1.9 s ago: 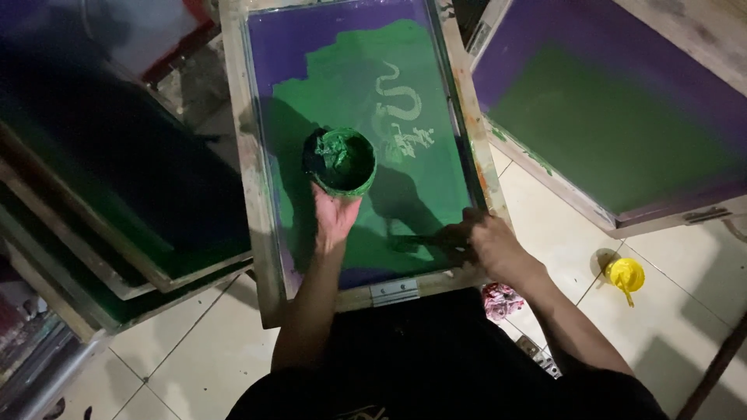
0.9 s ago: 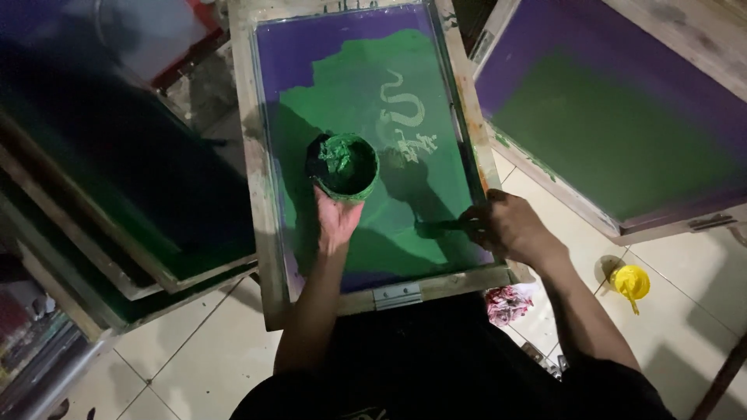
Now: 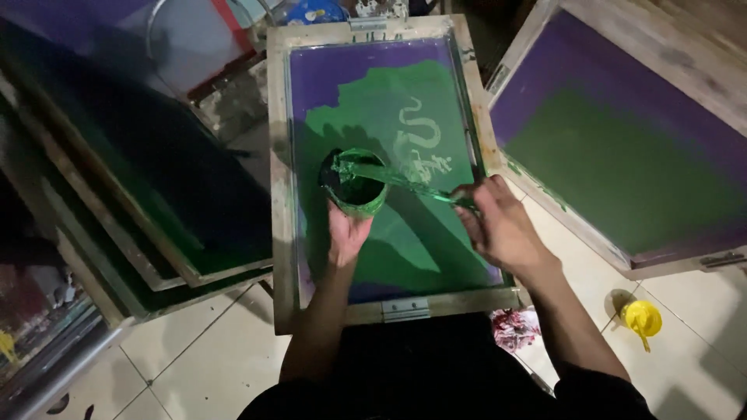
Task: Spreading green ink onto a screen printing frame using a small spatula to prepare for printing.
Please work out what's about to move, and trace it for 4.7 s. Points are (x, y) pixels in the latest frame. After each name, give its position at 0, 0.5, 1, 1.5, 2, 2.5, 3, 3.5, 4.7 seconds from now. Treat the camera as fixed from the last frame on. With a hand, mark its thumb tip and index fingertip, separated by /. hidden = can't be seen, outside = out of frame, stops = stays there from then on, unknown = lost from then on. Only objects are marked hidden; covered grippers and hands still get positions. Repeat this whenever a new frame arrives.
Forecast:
green ink cup: hidden (358, 187) (334, 184) hidden hidden hidden hidden hidden hidden
small ink-covered spatula: (411, 186) (432, 200) (404, 202) (402, 205) (374, 193) (373, 203) (373, 233) (368, 187) (367, 248)
right hand: (452, 211)/(466, 203) (483, 218)/(469, 214) (445, 217)/(441, 222) (436, 221)/(429, 201) (404, 204)/(408, 196) (419, 232)/(410, 210) (410, 238)/(419, 241) (406, 224)/(403, 198) (399, 239)/(413, 240)

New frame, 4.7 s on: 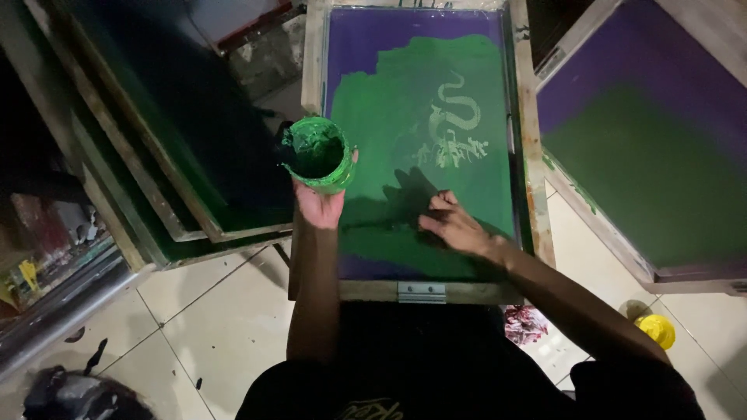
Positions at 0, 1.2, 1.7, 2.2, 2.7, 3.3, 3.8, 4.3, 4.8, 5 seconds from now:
small ink-covered spatula: (388, 226) (529, 269) (492, 266) (530, 256) (529, 268) (495, 266) (467, 266) (487, 257) (457, 270) (442, 271)
right hand: (422, 222)/(437, 225) (557, 278)/(556, 279) (516, 283)/(528, 285) (551, 265)/(544, 258) (553, 276)/(547, 271) (524, 280)/(534, 276) (493, 288)/(498, 274) (517, 281)/(520, 276) (494, 315)/(497, 287) (471, 302)/(479, 287)

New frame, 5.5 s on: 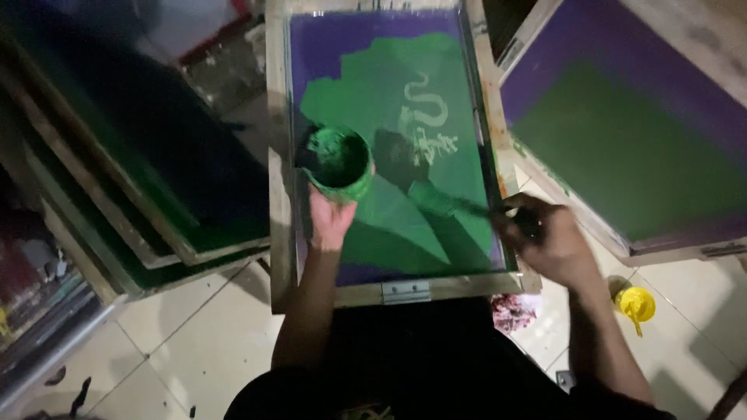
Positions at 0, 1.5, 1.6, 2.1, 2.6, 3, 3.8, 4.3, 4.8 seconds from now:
small ink-covered spatula: (465, 207) (461, 199) (475, 206) (511, 255) (562, 174) (528, 180) (500, 255) (476, 234) (468, 208)
right hand: (500, 240)/(496, 213) (498, 218)/(492, 213) (511, 222)/(504, 211) (527, 287)/(530, 269) (559, 210)/(568, 202) (525, 212)/(537, 203) (519, 282)/(517, 271) (486, 267)/(491, 255) (477, 234)/(481, 229)

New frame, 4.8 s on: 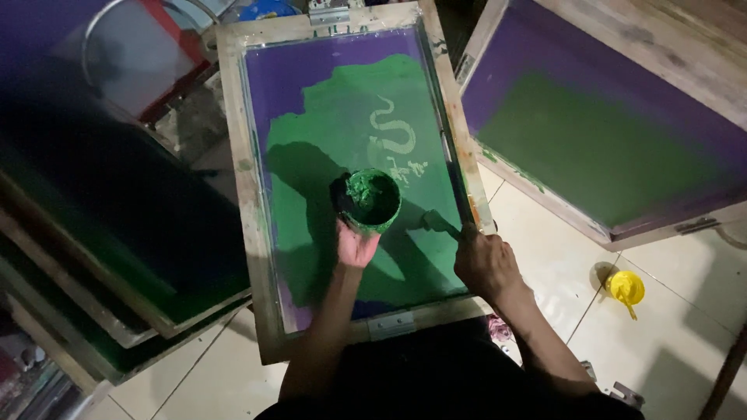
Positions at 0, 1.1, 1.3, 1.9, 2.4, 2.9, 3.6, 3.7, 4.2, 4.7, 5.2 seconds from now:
small ink-covered spatula: (448, 228) (428, 162) (424, 149) (413, 116) (429, 80) (436, 190) (450, 193) (427, 210) (498, 242) (482, 253) (458, 189)
right hand: (461, 253)/(465, 247) (442, 171)/(445, 171) (438, 158)/(443, 158) (430, 121)/(436, 111) (438, 95)/(438, 91) (487, 195)/(476, 197) (497, 207)/(490, 198) (470, 222)/(465, 210) (525, 271)/(528, 250) (496, 280)/(501, 270) (469, 208)/(477, 202)

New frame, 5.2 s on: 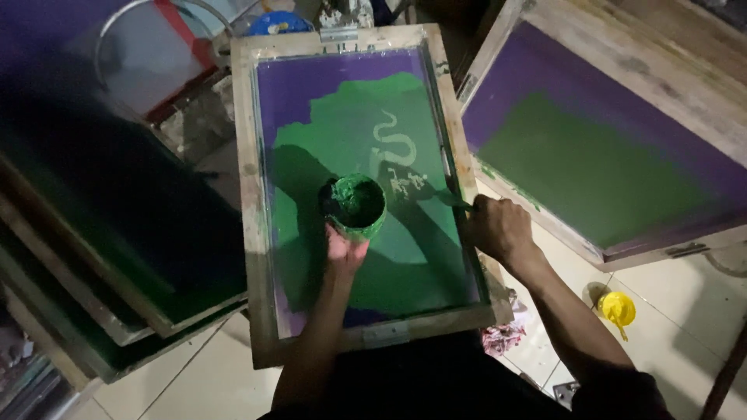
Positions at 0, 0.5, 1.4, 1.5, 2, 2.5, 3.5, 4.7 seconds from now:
green ink cup: hidden hidden hidden hidden (341, 207) (303, 204) (333, 207) (332, 208)
small ink-covered spatula: (456, 202) (444, 148) (406, 203) (408, 209) (453, 211) (455, 208) (507, 281) (497, 289)
right hand: (467, 221)/(474, 215) (457, 156)/(463, 160) (459, 214)/(456, 218) (455, 219)/(457, 220) (506, 237)/(495, 224) (484, 227)/(476, 211) (536, 301)/(522, 279) (537, 304)/(514, 276)

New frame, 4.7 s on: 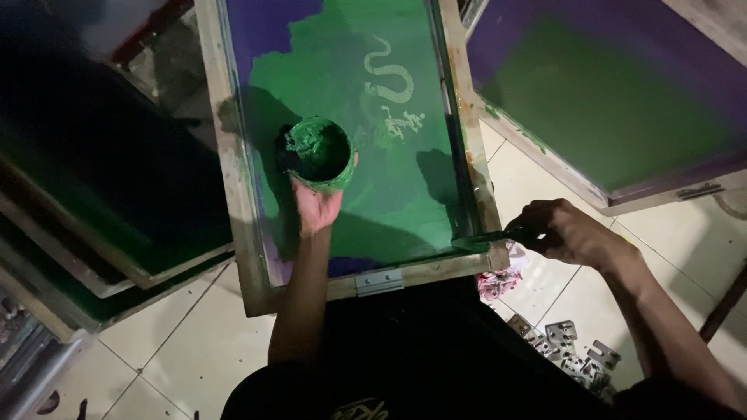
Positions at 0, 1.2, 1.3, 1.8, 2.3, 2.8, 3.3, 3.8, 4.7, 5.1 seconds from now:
small ink-covered spatula: (496, 237) (427, 246) (422, 247) (475, 222) (468, 241) (418, 256) (510, 233) (491, 237) (511, 237) (494, 231)
left hand: (296, 166)/(307, 134) (285, 158)/(304, 135) (284, 157)/(304, 134) (282, 160)/(299, 135) (289, 161)/(300, 137) (285, 158)/(303, 137) (288, 171)/(306, 138) (293, 170)/(309, 138) (297, 171)/(312, 140) (302, 170)/(317, 140)
right hand: (538, 251)/(515, 223) (466, 267)/(450, 253) (460, 266)/(441, 253) (505, 235)/(495, 219) (520, 259)/(510, 237) (442, 277)/(437, 263) (535, 247)/(528, 230) (529, 259)/(522, 234) (537, 252)/(527, 236) (519, 251)/(508, 231)

